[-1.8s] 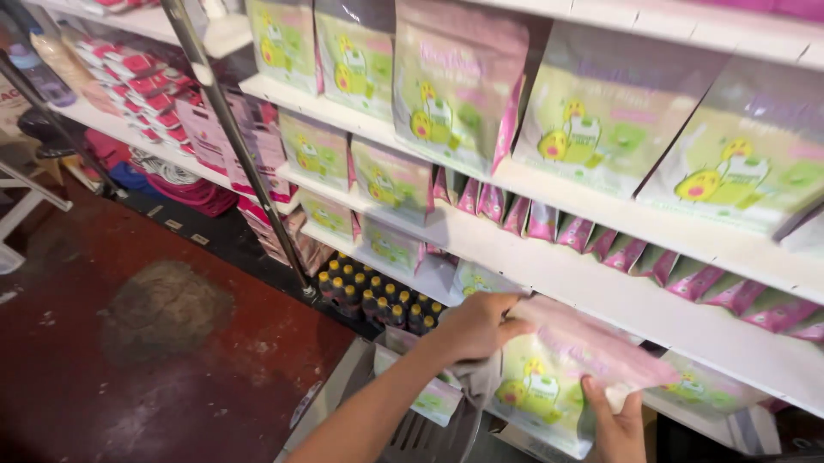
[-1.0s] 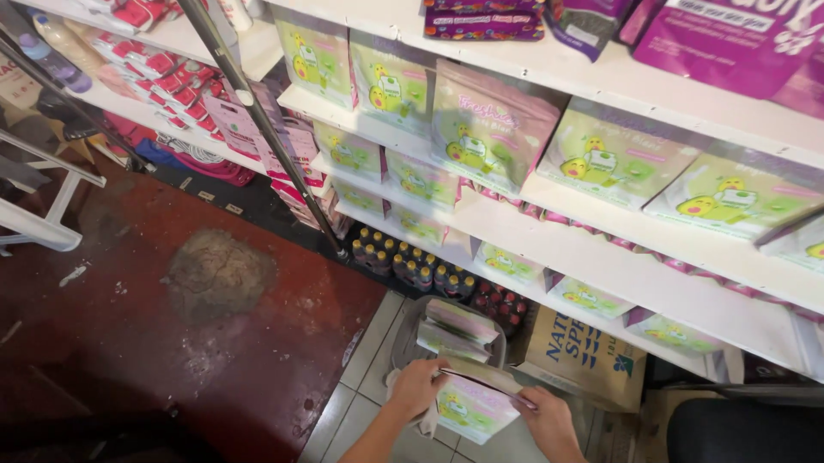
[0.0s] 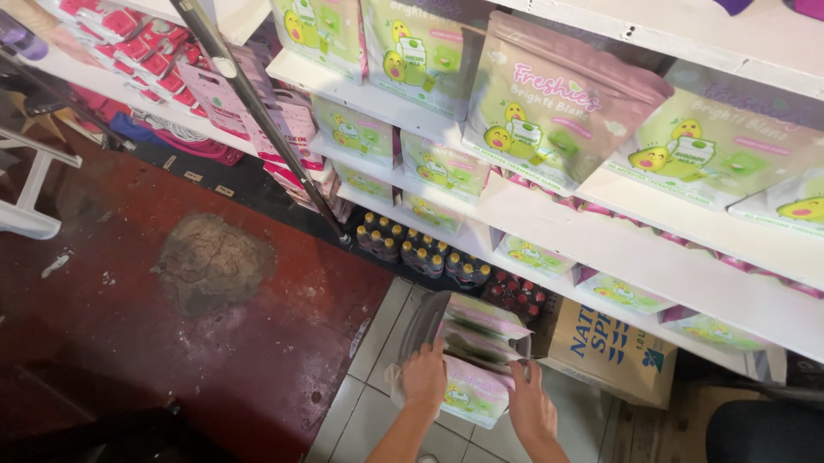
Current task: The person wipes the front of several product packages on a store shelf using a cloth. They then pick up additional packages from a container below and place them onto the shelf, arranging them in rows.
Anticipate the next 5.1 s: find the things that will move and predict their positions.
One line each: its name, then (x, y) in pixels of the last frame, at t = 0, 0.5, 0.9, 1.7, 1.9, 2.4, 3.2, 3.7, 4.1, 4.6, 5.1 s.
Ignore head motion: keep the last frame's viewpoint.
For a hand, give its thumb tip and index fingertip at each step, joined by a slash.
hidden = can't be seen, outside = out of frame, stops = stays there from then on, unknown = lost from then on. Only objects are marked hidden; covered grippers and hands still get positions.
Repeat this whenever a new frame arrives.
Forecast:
beige cloth: (395, 381) (409, 372) (401, 373) (474, 448) (465, 435) (447, 366) (420, 387) (405, 399) (385, 370) (304, 264) (333, 248)
bunch of pink-green avocado pouches: (474, 390) (478, 384) (473, 386) (466, 392) (464, 377) (473, 346) (458, 348) (453, 345) (449, 324) stops
bunch of pink-green avocado pouches: (483, 331) (483, 331) (483, 331) (483, 342) (495, 338) (521, 348) (506, 359) (499, 363) (511, 347) stops
left hand: (441, 361)/(437, 344) (451, 361)/(456, 353) (441, 365)/(446, 347) (454, 384)/(454, 390) (456, 370)/(453, 381) (471, 326)/(463, 317) (461, 364)/(442, 325) (439, 356)/(427, 322) (418, 323)/(404, 287) (344, 230)/(338, 197) (368, 214)/(371, 185)
right hand: (508, 390)/(511, 363) (505, 390)/(502, 369) (501, 387)/(497, 383) (492, 377)/(489, 330) (500, 368)/(500, 351) (502, 367)/(513, 367) (476, 382)/(505, 351) (478, 371)/(509, 337) (488, 333)/(518, 299) (448, 247)/(481, 225) (460, 209)/(487, 196)

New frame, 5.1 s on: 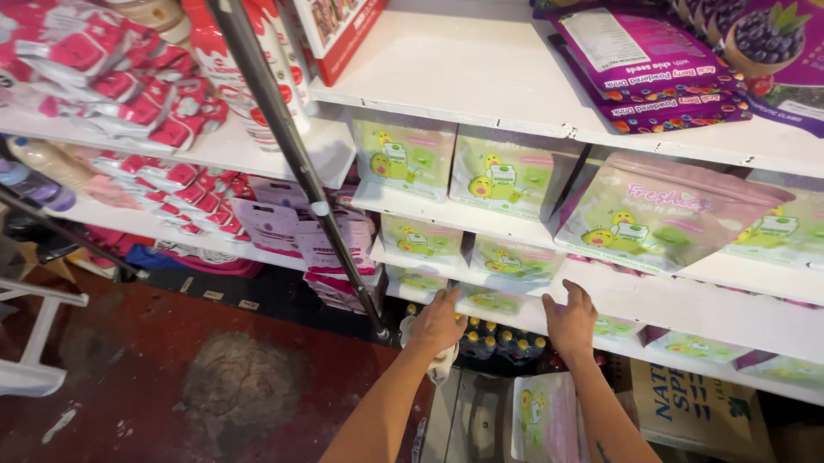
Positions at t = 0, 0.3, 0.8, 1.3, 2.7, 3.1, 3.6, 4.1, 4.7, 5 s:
beige cloth: (435, 356) (461, 324) (421, 293) (409, 277) (391, 290) (387, 307) (375, 314) (319, 184) (350, 87) (390, 92)
pink-green Freshies avocado pouch: (421, 239) (421, 239) (421, 239) (439, 221) (433, 250) (433, 267) (429, 275) outside outside outside
pink-green Freshies avocado pouch: (515, 261) (515, 261) (515, 261) (524, 255) hidden hidden (448, 232) outside hidden hidden
left hand: (464, 317)/(456, 287) (487, 289)/(475, 251) (431, 255)/(406, 243) (409, 237)/(398, 223) (403, 270)/(399, 239) (406, 286)/(404, 259) (399, 287)/(391, 255) (366, 78)/(351, 33) outside outside
right hand: (546, 296)/(567, 279) (545, 284)/(570, 267) (544, 279)/(568, 276) (543, 271)/(551, 269) (433, 274)/(474, 258) (430, 296)/(460, 276) (443, 296)/(488, 267) (446, 79)/outside outside outside

